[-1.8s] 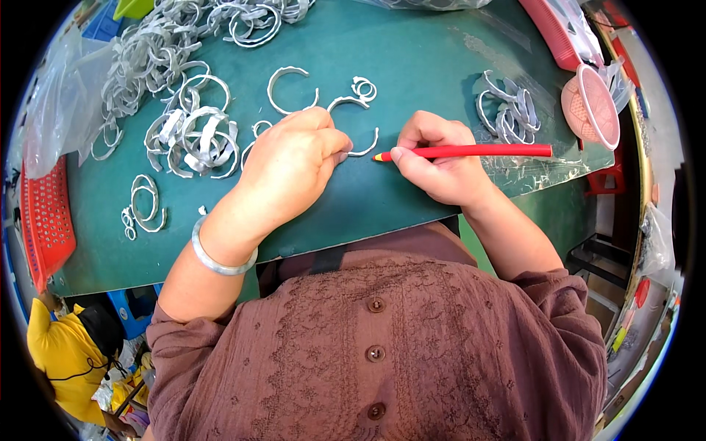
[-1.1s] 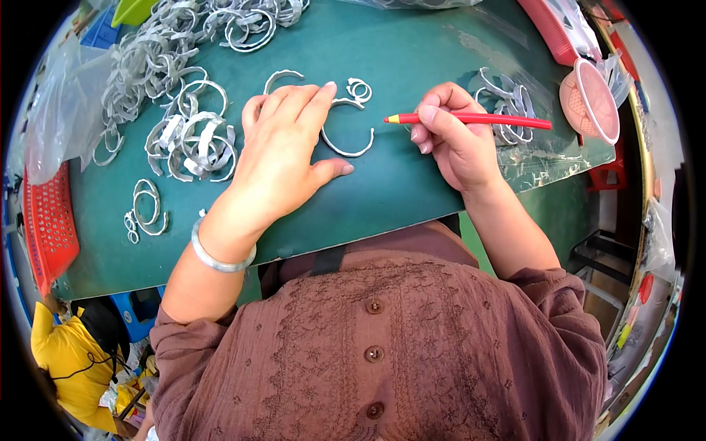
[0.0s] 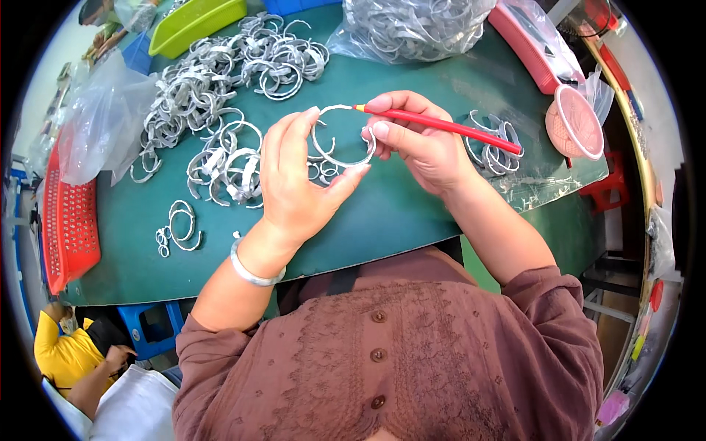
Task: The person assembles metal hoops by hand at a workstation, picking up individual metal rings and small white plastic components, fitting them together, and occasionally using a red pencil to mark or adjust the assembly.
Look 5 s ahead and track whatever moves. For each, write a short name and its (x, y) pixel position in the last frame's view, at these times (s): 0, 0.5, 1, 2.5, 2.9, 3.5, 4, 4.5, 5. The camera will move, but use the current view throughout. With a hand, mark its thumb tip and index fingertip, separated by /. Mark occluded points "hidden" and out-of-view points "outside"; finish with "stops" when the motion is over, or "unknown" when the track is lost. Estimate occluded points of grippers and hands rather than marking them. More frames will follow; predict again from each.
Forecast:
red pencil: (439, 123) (414, 95) (406, 92) (418, 105) (425, 112) (425, 125) (425, 128) (427, 125) (429, 123)
open silver bangle: (343, 136) (326, 128) (336, 131) (319, 128) (327, 127) (331, 124) stops
left hand: (354, 166)/(318, 113) (350, 157)/(294, 108) (354, 159)/(308, 112) (341, 153)/(286, 105) (345, 154)/(297, 100) stops
right hand: (380, 123)/(372, 108) (356, 106)/(350, 92) (356, 110)/(348, 98) (367, 114)/(356, 91) (366, 122)/(359, 91) (360, 127)/(355, 96) (360, 129)/(356, 98) unknown

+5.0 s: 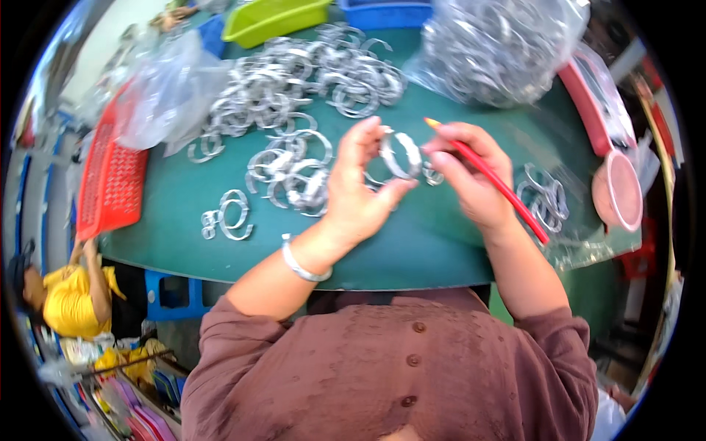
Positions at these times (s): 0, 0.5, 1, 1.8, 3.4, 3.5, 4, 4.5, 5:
open silver bangle: (400, 153) (130, 79) hidden hidden hidden hidden hidden hidden hidden
open silver bangle: (379, 169) (379, 169) (379, 169) (402, 131) (411, 154) (411, 154) (411, 157) (410, 157) (408, 149)
left hand: (409, 183)/(373, 120) (159, 81)/(126, 73) (316, 123)/(314, 103) (382, 123)/(377, 114) (377, 145)/(389, 145) (378, 145)/(389, 144) (380, 149)/(392, 148) (380, 149)/(391, 145) (373, 146)/(384, 134)
right hand: (438, 156)/(439, 130) (448, 143)/(446, 122) (442, 142)/(441, 120) (437, 140)/(432, 123) (443, 140)/(438, 125) stops

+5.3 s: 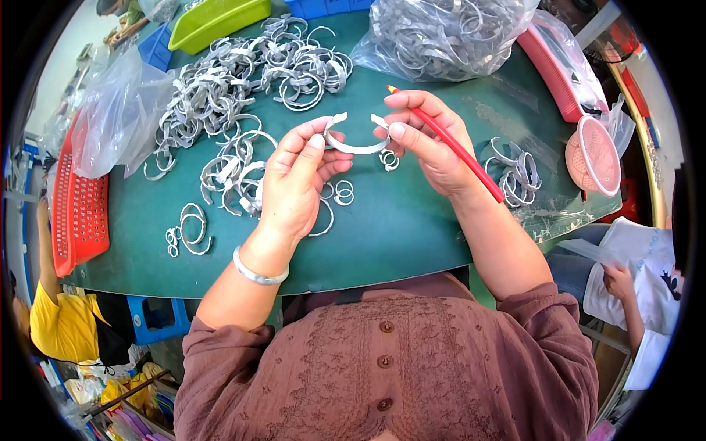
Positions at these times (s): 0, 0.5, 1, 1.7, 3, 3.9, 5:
red pencil: (450, 140) (450, 142) (450, 139) (447, 142) hidden (355, 95) (294, 51)
tangled bunch of silver bangles: (302, 79) (302, 79) (302, 79) (302, 79) (302, 79) (302, 79) (285, 78)
left hand: (316, 137)/(329, 119) (323, 138)/(329, 122) (333, 144)/(310, 104) (338, 154)/(302, 98) (342, 155)/(333, 119) (312, 145)/(324, 119) (323, 152)/(337, 141)
right hand: (396, 125)/(390, 100) (393, 129)/(390, 95) (395, 130)/(394, 90) (395, 134)/(404, 81) unknown

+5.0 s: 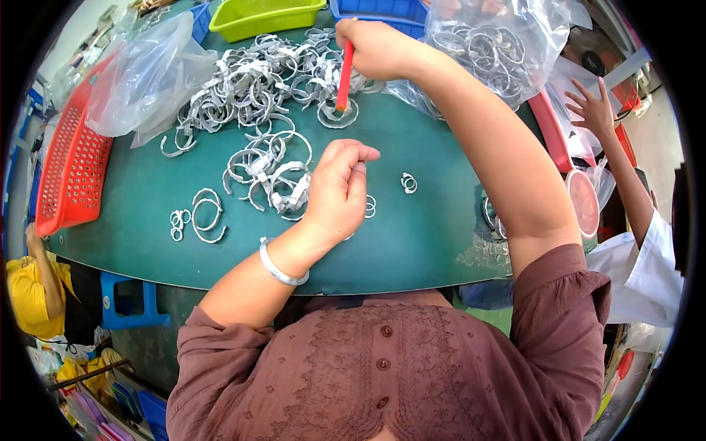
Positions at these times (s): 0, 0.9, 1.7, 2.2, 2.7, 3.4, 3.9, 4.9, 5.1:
red pencil: (346, 68) (349, 93) (349, 90) (365, 85) (394, 99) (411, 181) (442, 184) (453, 203) (453, 203)
tangled bunch of silver bangles: (334, 90) (341, 118) stops
open silver bangle: hidden hidden hidden (374, 115) (380, 117) (377, 150) (378, 151) (389, 149) (392, 147)
left hand: (360, 166)/(374, 159) (365, 172)/(379, 168) (367, 174)/(378, 170) (366, 173)/(378, 169) (371, 171)/(373, 164) (378, 163)/(382, 149) (365, 156)/(374, 154) stops
right hand: (359, 57)/(347, 53) (371, 100)/(359, 100) (371, 94)/(356, 93) (382, 97)/(369, 97) (390, 102)/(376, 98) (394, 159)/(390, 136) (447, 171)/(439, 163) (416, 178)/(411, 165) (423, 163)/(429, 132)

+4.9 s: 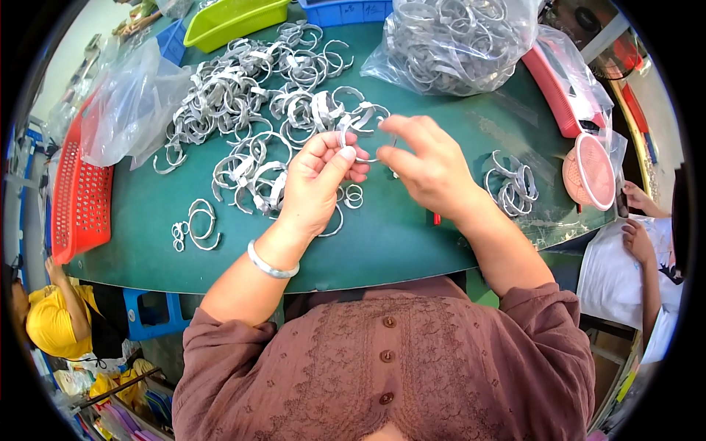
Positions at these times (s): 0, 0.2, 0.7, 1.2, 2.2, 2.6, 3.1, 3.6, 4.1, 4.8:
open silver bangle: (365, 135) (368, 131) (371, 133) (371, 136) (371, 135) (373, 140) (371, 143) (372, 144) (372, 147) (378, 151)
right hand: (400, 161)/(389, 148) (404, 144)/(405, 109) (406, 147)/(398, 122) (405, 147)/(397, 125) (405, 140)/(394, 129) (406, 142)/(394, 126) (403, 154)/(394, 133) (402, 158)/(399, 141) (406, 155)/(397, 120) (408, 153)/(400, 120)

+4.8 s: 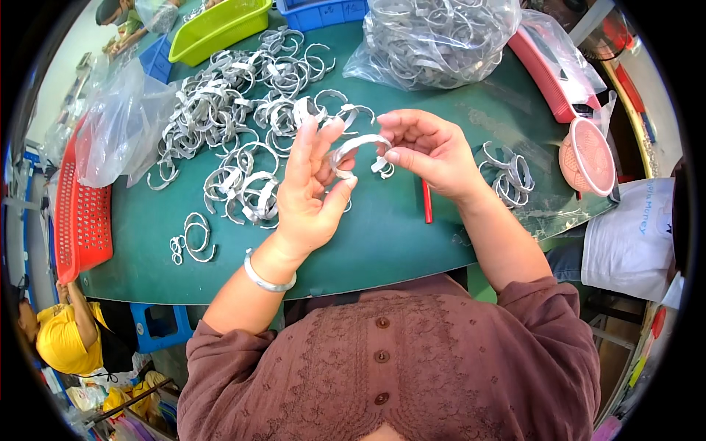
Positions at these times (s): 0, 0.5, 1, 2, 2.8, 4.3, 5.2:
open silver bangle: (320, 224) (320, 224) (320, 224) (320, 224) (354, 176) (355, 144) (352, 145)
left hand: (350, 182)/(306, 117) (346, 181)/(292, 115) (348, 178)/(309, 117) (279, 149)/(266, 109) (302, 143)/(325, 125) (351, 171)/(347, 133) (320, 151)/(344, 130)

